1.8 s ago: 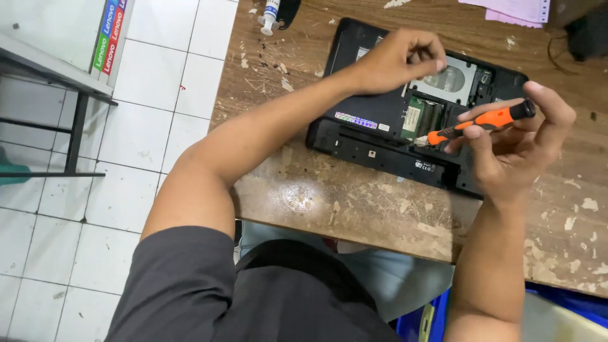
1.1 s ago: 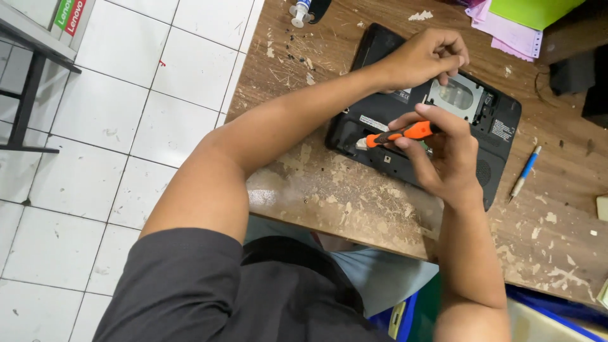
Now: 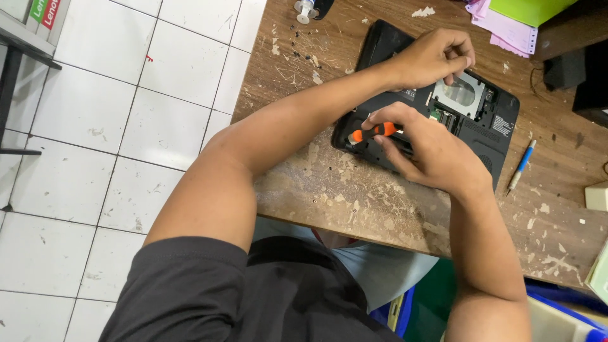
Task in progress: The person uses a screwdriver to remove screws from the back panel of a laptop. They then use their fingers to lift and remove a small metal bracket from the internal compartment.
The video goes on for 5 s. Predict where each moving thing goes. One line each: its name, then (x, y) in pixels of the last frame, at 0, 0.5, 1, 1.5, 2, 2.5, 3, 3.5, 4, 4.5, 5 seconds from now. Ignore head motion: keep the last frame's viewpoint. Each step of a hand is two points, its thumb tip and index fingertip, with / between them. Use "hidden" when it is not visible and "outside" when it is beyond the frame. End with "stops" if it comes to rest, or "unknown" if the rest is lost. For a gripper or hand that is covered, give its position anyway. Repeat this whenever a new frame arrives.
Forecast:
orange and black screwdriver: (374, 132) (374, 133) (375, 138) (369, 143) (365, 139) (364, 139) (363, 139) (361, 139) (361, 139) (355, 140) hidden
right hand: (378, 142)/(372, 120) (365, 141)/(397, 129) (377, 146)/(398, 134) (370, 145)/(390, 141) (375, 133)/(392, 138) (379, 133)/(384, 131) (384, 126)/(387, 138) (383, 129)/(382, 137) (389, 132)/(386, 140) (372, 133)/(383, 149) (369, 128)/(381, 150)

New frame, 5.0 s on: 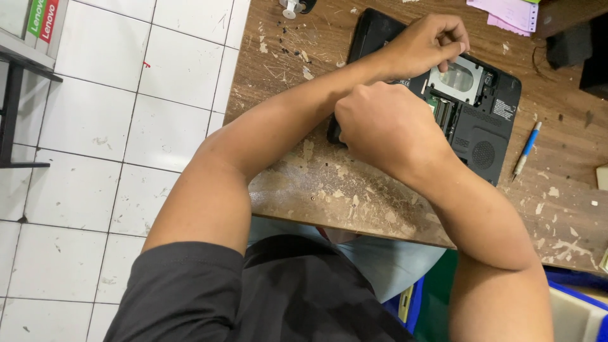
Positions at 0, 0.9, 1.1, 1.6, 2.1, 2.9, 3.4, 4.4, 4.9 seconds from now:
orange and black screwdriver: hidden hidden hidden hidden hidden (352, 128) (353, 127) (366, 126) (370, 127)
right hand: (360, 119)/(373, 140) (368, 117)/(374, 143) (343, 127)/(374, 140) (372, 120)/(377, 146) (368, 123)/(375, 146) (350, 114)/(379, 118) (371, 137)/(361, 125) (370, 135)/(375, 117) (360, 139)/(375, 109)

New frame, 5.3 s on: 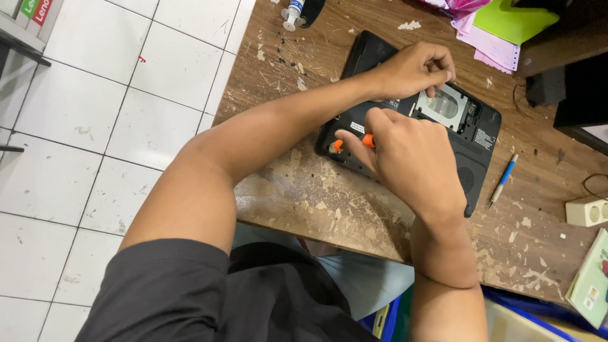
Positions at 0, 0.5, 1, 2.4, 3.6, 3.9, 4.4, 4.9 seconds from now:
orange and black screwdriver: (360, 143) (351, 145) (350, 140) (495, 78) (568, 183) (589, 212) (548, 224) (527, 217)
left hand: (454, 75)/(450, 79) (451, 76)/(448, 80) (449, 78)/(448, 82) (454, 96)/(458, 94) (456, 111)/(461, 108) (451, 110)/(455, 108) (450, 102)/(452, 101) (452, 103)/(453, 101)
right hand: (341, 137)/(383, 144) (335, 143)/(368, 145) (336, 150)/(345, 128) (518, 60)/(524, 85) unknown

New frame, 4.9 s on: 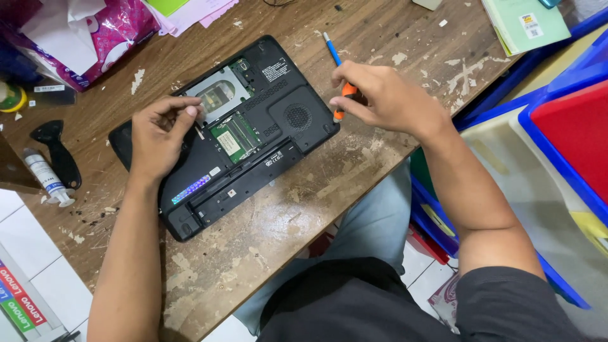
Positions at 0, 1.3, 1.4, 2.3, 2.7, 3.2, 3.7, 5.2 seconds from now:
orange and black screwdriver: (346, 97) (342, 109) (340, 111) (336, 115) (337, 116) (340, 116) stops
right hand: (333, 102)/(339, 87) (342, 110)/(348, 100) (338, 108)/(355, 100) (339, 117)/(349, 109) (336, 114)/(354, 108) (343, 114)/(361, 107) (346, 115)/(360, 104) (347, 119)/(361, 110)

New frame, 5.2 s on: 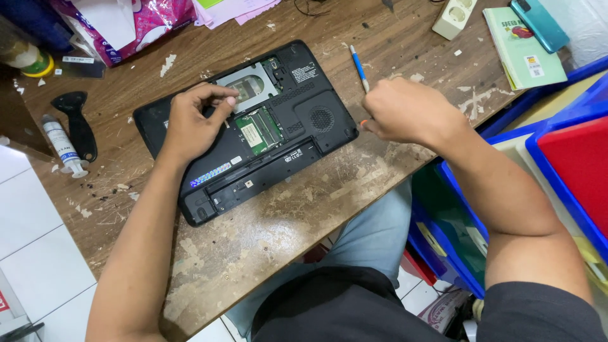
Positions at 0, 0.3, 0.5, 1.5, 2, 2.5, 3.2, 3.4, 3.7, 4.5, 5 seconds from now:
orange and black screwdriver: (365, 124) (369, 121) (365, 122) (368, 123) (369, 123) (387, 89) (285, 92) (280, 103) (281, 106) (278, 106) (282, 101)
left hand: (235, 99)/(238, 93) (235, 100)/(239, 93) (235, 99)/(238, 92) (236, 99)/(238, 92) (233, 102)/(236, 95) (234, 101)/(237, 96) (243, 110)/(242, 100) (243, 109)/(245, 106) (244, 109)/(245, 106) (241, 113)/(240, 108) (240, 108)/(238, 106)
right hand: (370, 126)/(384, 119) (372, 133)/(387, 123) (370, 127)/(385, 123) (372, 129)/(383, 123) (370, 130)/(380, 125) (378, 105)/(393, 93) (274, 102)/(270, 92) (272, 112)/(269, 103) (273, 113)/(268, 103) (272, 111)/(267, 103) (275, 107)/(274, 96)

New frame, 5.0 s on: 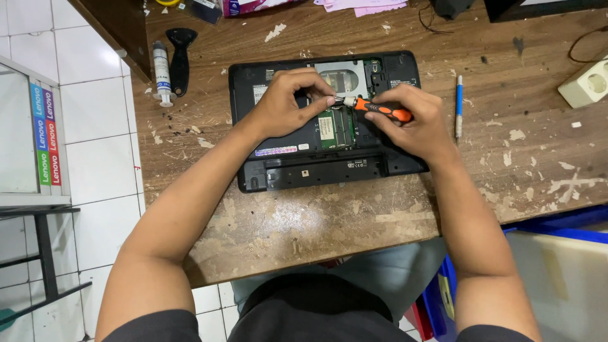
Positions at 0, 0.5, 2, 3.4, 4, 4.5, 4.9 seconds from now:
orange and black screwdriver: (377, 108) (424, 97) (416, 166) (407, 168) (406, 162) (407, 168) (408, 169)
left hand: (334, 100)/(334, 97) (331, 110)/(335, 100) (332, 111)/(327, 104) (334, 114)/(329, 108) (329, 113)/(332, 108) (330, 115)/(331, 111) (336, 118)/(331, 113)
right hand: (367, 111)/(371, 100) (411, 98)/(433, 92) (413, 170)/(419, 157) (405, 160)/(446, 174) (407, 172)/(417, 151) (409, 164)/(422, 156) (414, 171)/(427, 162)

